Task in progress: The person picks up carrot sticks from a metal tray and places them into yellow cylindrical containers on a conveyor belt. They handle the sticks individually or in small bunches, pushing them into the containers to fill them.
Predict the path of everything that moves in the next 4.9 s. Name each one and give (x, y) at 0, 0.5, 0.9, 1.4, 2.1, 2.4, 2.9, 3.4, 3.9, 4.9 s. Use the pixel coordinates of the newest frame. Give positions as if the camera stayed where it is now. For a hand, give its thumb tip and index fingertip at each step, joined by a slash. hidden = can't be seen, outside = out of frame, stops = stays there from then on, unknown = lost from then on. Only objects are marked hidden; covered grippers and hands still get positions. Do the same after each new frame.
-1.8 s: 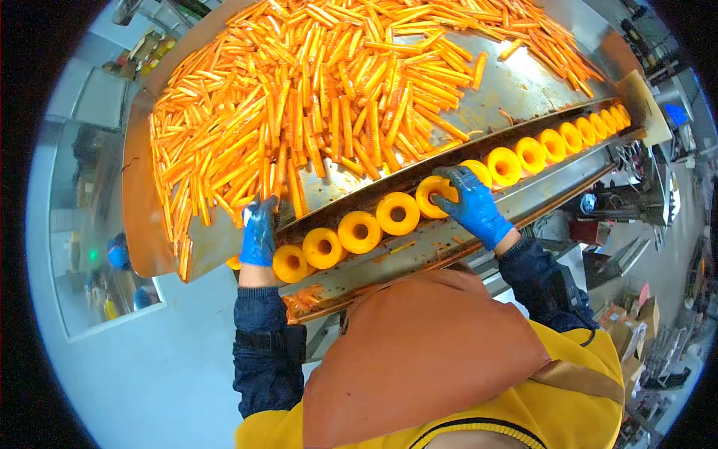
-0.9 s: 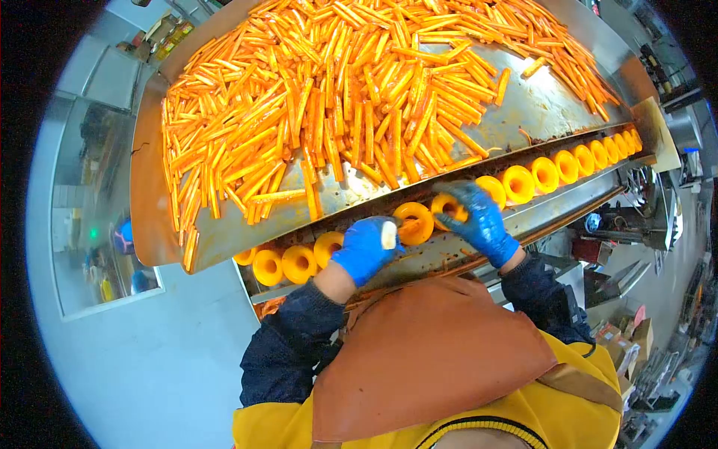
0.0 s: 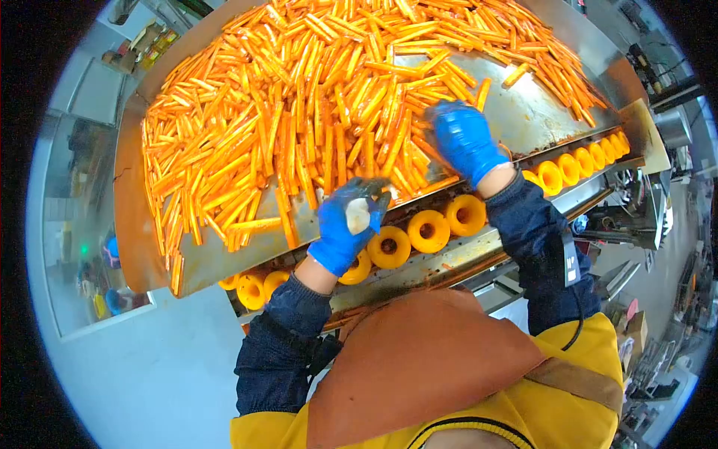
bunch of carrot sticks: hidden hidden hidden (435, 117) (522, 168) (503, 211) (488, 209) (486, 221) (401, 267) hidden
bunch of carrot sticks: hidden hidden hidden hidden (313, 196) (317, 241) (310, 286) (302, 309) (348, 308) hidden
left hand: (382, 198)/(384, 180) (444, 211)/(438, 195) (433, 206)/(432, 201) (373, 148)/(358, 129) (311, 155)/(296, 137) (311, 198)/(299, 178) (308, 263)/(300, 242) (301, 288)/(292, 269) (359, 292)/(353, 263) (363, 229)/(354, 216)
right hand: (433, 126)/(433, 124) (392, 212)/(391, 211) (397, 214)/(396, 212) (428, 115)/(435, 102) (514, 167)/(509, 153) (491, 209)/(492, 197) (476, 215)/(484, 210) (476, 218)/(479, 207) (383, 272)/(376, 258) (416, 249)/(423, 224)

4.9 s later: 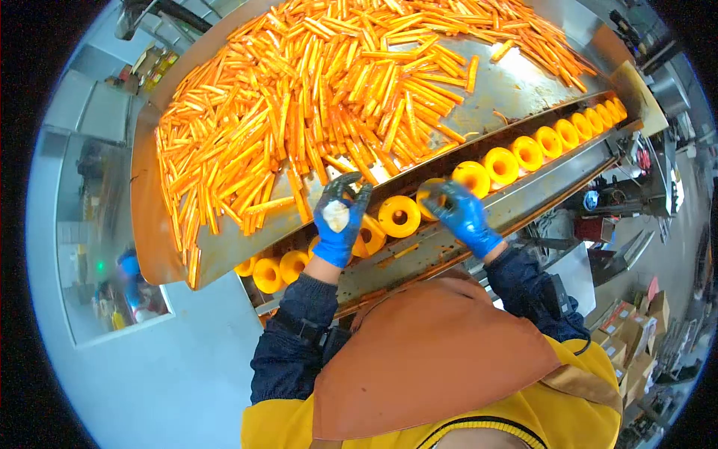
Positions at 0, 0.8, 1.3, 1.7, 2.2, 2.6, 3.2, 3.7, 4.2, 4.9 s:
bunch of carrot sticks: hidden (430, 108) (428, 83) (437, 155) (409, 201) (383, 212) (346, 230) hidden hidden hidden
bunch of carrot sticks: hidden hidden (344, 119) (315, 167) (287, 249) (284, 275) (279, 287) (306, 279) (275, 272) (281, 265)
left hand: (370, 191)/(361, 180) (361, 170)/(358, 155) (388, 139)/(374, 129) (319, 159)/(304, 142) (295, 252)/(283, 234) (294, 280)/(280, 260) (289, 300)/(275, 280) (317, 305)/(306, 277) (285, 272)/(276, 258) (291, 270)/(289, 261)
right hand: (424, 210)/(429, 187) (428, 109)/(435, 91) (424, 86)/(430, 82) (431, 147)/(421, 136) (396, 206)/(392, 195) (372, 224)/(366, 210) (334, 231)/(335, 223) (304, 268)/(302, 260) (344, 240)/(337, 232) (393, 196)/(387, 189)

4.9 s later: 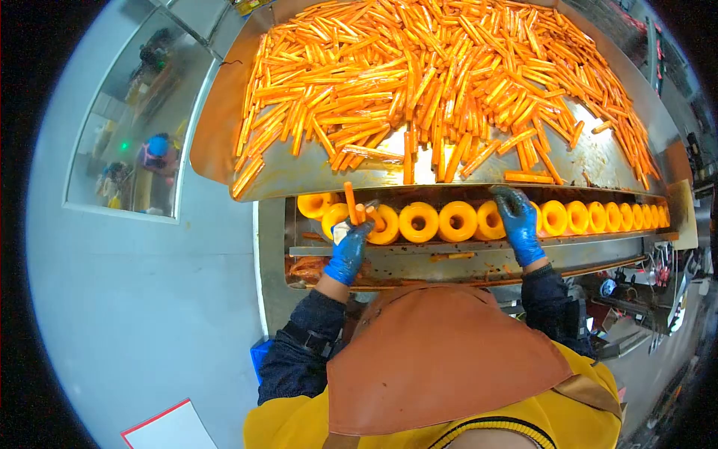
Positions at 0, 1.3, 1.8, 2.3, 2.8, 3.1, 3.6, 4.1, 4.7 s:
bunch of carrot sticks: hidden (439, 162) (439, 162) (438, 140) (359, 160) (339, 146) (324, 228) (318, 245) (340, 246)
bunch of carrot sticks: hidden (527, 153) (527, 153) (524, 140) (542, 154) (466, 183) (427, 197) (407, 209) (385, 203)
left hand: (370, 223)/(371, 214) (380, 158)/(378, 148) (416, 149)/(410, 144) (439, 154)/(433, 143) (348, 171)/(346, 158) (343, 163)/(339, 156) (330, 230)/(326, 219) (322, 252)/(318, 242) (346, 245)/(347, 235)
right hand: (499, 199)/(497, 190) (538, 157)/(547, 144) (543, 136)/(548, 134) (531, 136)/(536, 141) (539, 158)/(534, 148) (458, 195)/(451, 192) (406, 203)/(407, 204) (393, 219)/(398, 209) (370, 212)/(371, 205)

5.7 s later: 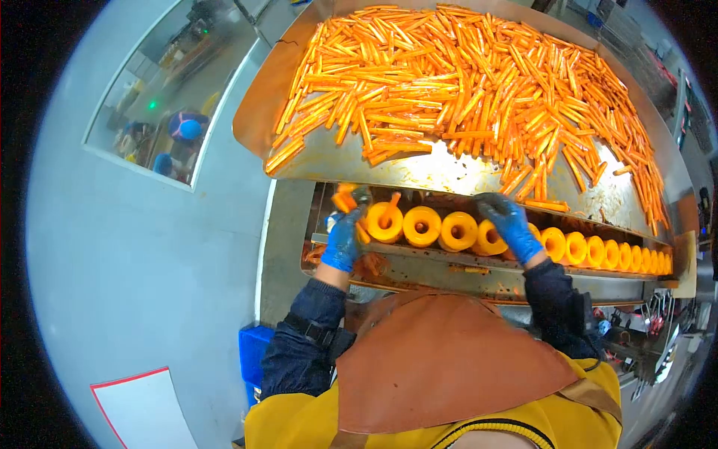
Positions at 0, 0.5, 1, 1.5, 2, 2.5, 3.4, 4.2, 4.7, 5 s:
bunch of carrot sticks: (352, 212) (326, 204) (346, 208) hidden hidden hidden hidden hidden hidden hidden
bunch of carrot sticks: hidden (397, 151) (397, 151) (397, 151) (424, 144) (393, 142) (336, 249) (332, 262) (331, 232) (341, 215)
bunch of carrot sticks: hidden (524, 183) (524, 183) (517, 184) (499, 184) (550, 161) (416, 188) (411, 199) (393, 219) hidden
left hand: (363, 208)/(361, 195) (334, 192)/(330, 181) (349, 192)/(349, 187) (391, 196)/(374, 175) (422, 148)/(413, 133) (407, 145)/(401, 138) (341, 245)/(339, 238) (337, 256)/(332, 249) (335, 225)/(333, 219) (346, 209)/(340, 201)
right hand: (482, 207)/(478, 199) (542, 212)/(539, 205) (553, 198)/(549, 192) (539, 181)/(521, 165) (517, 183)/(515, 177) (539, 163)/(544, 156) (406, 201)/(413, 194) (410, 220)/(406, 211) (400, 231)/(398, 212) (416, 222)/(415, 202)

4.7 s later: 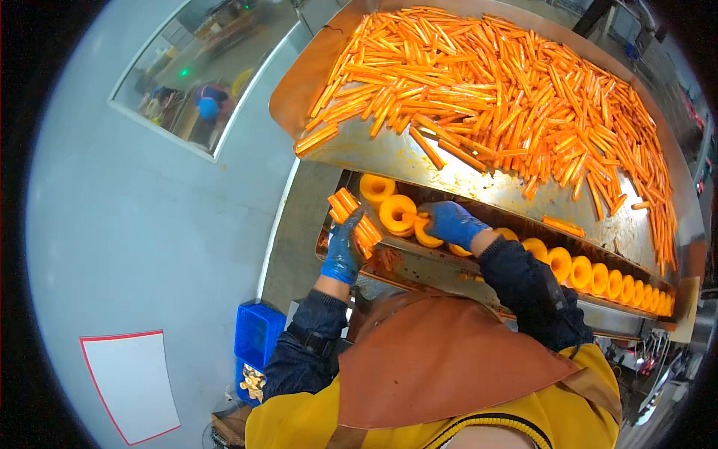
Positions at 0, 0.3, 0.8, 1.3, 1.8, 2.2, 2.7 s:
bunch of carrot sticks: (355, 221) (366, 206) (372, 208) (369, 202) (415, 218) (394, 212) (393, 223)
carrot stick: (563, 226) (563, 226) (563, 226) (554, 222) (501, 204) hidden hidden
left hand: (360, 215)/(358, 208) (373, 200)/(368, 192) (382, 208)/(378, 205) (382, 199)/(381, 199) (425, 220)/(424, 204) (410, 215)/(409, 206) (403, 220)/(401, 209)
right hand: (422, 230)/(422, 212) (439, 223)/(441, 204) (539, 215)/(540, 205) (552, 232)/(558, 219) (496, 212)/(492, 201) (487, 205)/(489, 188) (557, 191)/(558, 188)

